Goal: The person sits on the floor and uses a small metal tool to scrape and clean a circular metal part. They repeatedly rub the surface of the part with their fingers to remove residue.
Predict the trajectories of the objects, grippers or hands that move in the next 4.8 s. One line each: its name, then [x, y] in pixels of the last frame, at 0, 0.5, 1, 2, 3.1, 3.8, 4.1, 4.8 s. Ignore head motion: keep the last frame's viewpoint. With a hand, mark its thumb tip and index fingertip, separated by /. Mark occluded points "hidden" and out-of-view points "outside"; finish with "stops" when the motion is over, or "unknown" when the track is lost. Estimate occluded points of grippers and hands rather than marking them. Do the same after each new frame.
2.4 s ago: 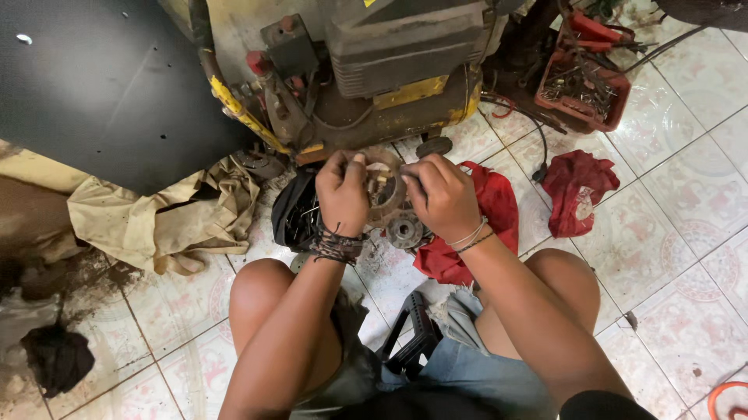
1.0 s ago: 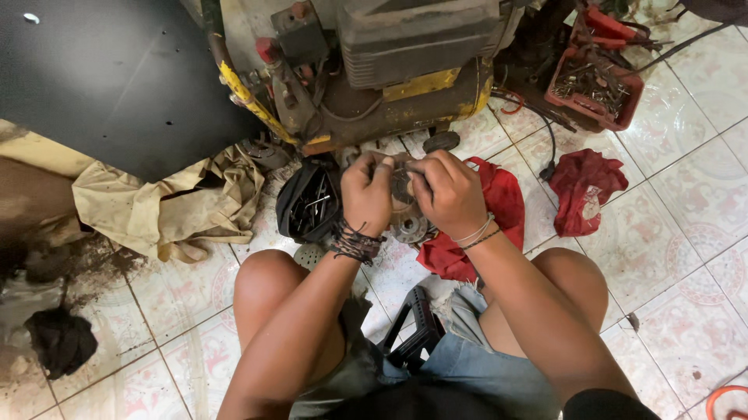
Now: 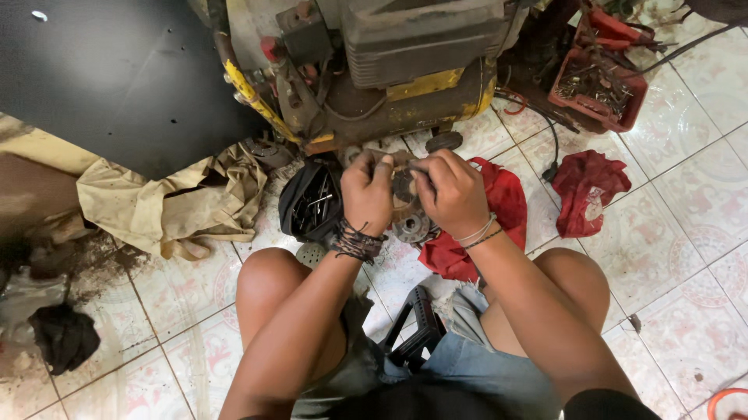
rusty metal ring plate: [392, 183] [380, 173] [392, 183] [390, 181] [385, 180] [397, 184] stops
left hand: [383, 160]/[391, 166] [361, 149]/[374, 156] [384, 157]/[394, 164] [383, 158]/[389, 166] [372, 155]/[378, 164] [389, 162]/[395, 171] stops

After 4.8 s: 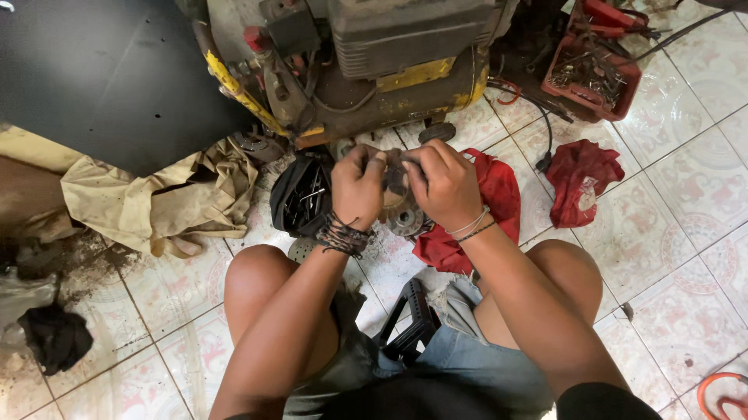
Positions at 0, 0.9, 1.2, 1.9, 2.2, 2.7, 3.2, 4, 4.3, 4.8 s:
rusty metal ring plate: [386, 178] [374, 167] [371, 165] [365, 158] [367, 159] [385, 178] [373, 169] [382, 172] stops
left hand: [378, 155]/[385, 164] [354, 143]/[363, 154] [345, 141]/[358, 152] [332, 133]/[345, 150] [337, 137]/[350, 147] [380, 154]/[384, 162] [353, 142]/[364, 153] [371, 149]/[374, 158] [372, 151]/[378, 157] [377, 153]/[382, 161]

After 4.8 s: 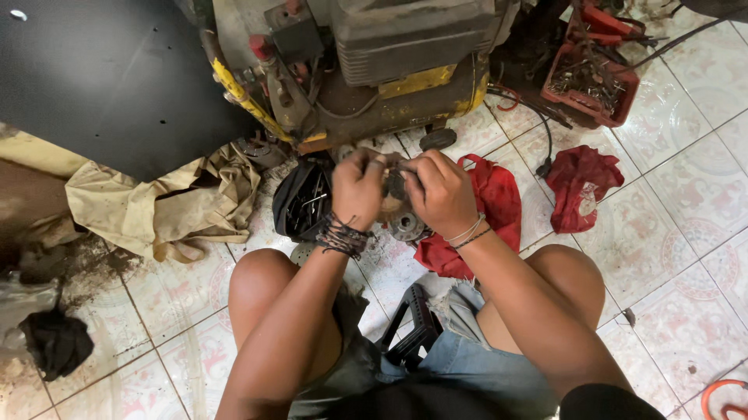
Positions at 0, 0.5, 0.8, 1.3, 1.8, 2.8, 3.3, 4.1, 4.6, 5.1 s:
rusty metal ring plate: [386, 182] [397, 196] [417, 154] [379, 144] [411, 160] [403, 172] [387, 168] [369, 149] stops
small dark scraping piece: [396, 168] [410, 167] [460, 133] [418, 168] [425, 168] [415, 167] [394, 157] [399, 162] [399, 157] [383, 184]
left hand: [380, 158]/[385, 166] [394, 160]/[400, 165] [403, 148]/[408, 145] [351, 128]/[373, 164] [415, 158]/[405, 172] [410, 174]/[403, 186] [393, 163]/[390, 174] [330, 134]/[353, 158] [327, 139]/[347, 164] [335, 137]/[353, 168]
right hand: [405, 170]/[408, 169] [423, 168]/[425, 159] [470, 140]/[473, 132] [422, 174]/[417, 159] [427, 172]/[435, 159] [432, 164]/[432, 159] [401, 182]/[397, 151] [410, 177]/[398, 162] [411, 180]/[398, 157] [395, 204]/[382, 184]

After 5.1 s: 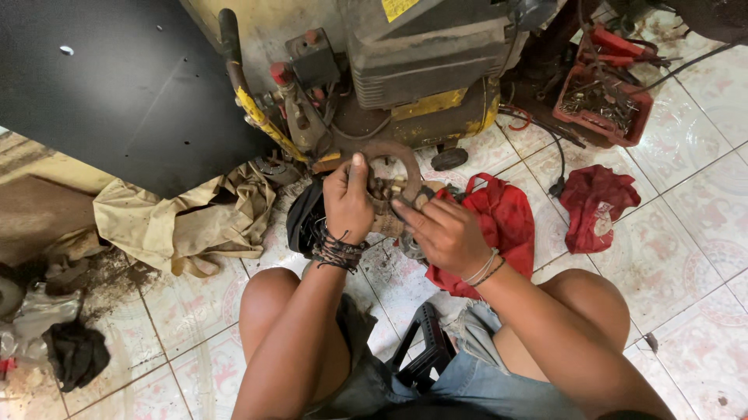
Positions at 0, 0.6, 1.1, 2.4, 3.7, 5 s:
small dark scraping piece: [396, 204] [398, 199] [416, 175] [421, 171] [422, 167] [413, 179]
right hand: [408, 224]/[395, 204] [407, 222]/[397, 202] [424, 203]/[417, 176] [427, 199]/[422, 170] [428, 196]/[421, 169] [419, 204]/[413, 180]

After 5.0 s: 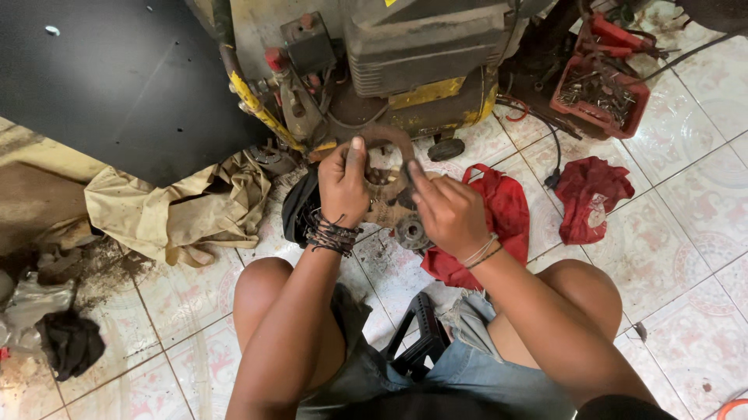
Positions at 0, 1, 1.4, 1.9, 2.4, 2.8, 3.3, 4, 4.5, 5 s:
rusty metal ring plate: [382, 161] [387, 159] [392, 159] [391, 161] [389, 157] [387, 156] [388, 158] [384, 154] [391, 153] [400, 169]
small dark scraping piece: [409, 169] [400, 179] [388, 194] [420, 155] [388, 190] [415, 164] [419, 163] [385, 192] [408, 168] [410, 172]
left hand: [354, 139]/[367, 172] [363, 141]/[373, 172] [363, 142]/[374, 173] [362, 142]/[374, 169] [357, 140]/[373, 170] [353, 141]/[370, 169] [354, 143]/[373, 170] [349, 144]/[368, 170] [357, 143]/[378, 170] [377, 141]/[391, 162]
right hand: [415, 195]/[409, 171] [406, 205]/[400, 181] [400, 217]/[389, 198] [427, 183]/[419, 155] [407, 214]/[392, 194] [426, 190]/[417, 162] [425, 190]/[419, 162] [396, 216]/[382, 193] [420, 194]/[411, 167] [429, 193]/[414, 172]

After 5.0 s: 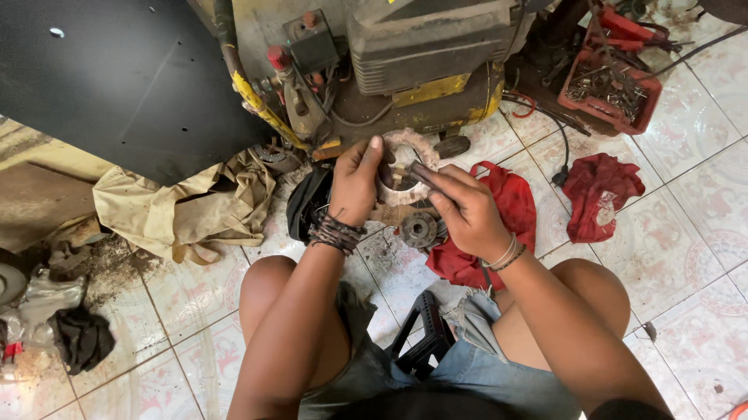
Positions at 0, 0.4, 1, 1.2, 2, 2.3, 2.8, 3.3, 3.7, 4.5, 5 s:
rusty metal ring plate: [403, 167] [395, 165] [385, 162] [384, 160] [381, 159] [379, 161] [377, 155] [381, 156] [383, 160] [395, 151] [414, 178]
small dark scraping piece: [414, 170] [411, 172] [406, 172] [408, 171] [389, 190] [385, 196] [403, 173] [407, 168] [419, 155] [435, 145] [441, 149]
left hand: [380, 139]/[395, 160] [359, 138]/[377, 161] [351, 139]/[369, 163] [354, 139]/[368, 162] [344, 143]/[365, 160] [339, 144]/[361, 162] [334, 141]/[360, 158] [342, 141]/[362, 165] [347, 142]/[366, 164] [358, 142]/[378, 152] [392, 148]/[403, 173]
right hand: [432, 191]/[418, 171] [426, 194]/[415, 175] [415, 195]/[405, 175] [418, 193]/[410, 175] [404, 207]/[391, 188] [399, 216]/[388, 197] [411, 198]/[403, 175] [417, 191]/[407, 170] [425, 183]/[418, 160] [447, 169]/[438, 140] [450, 168]/[437, 144]

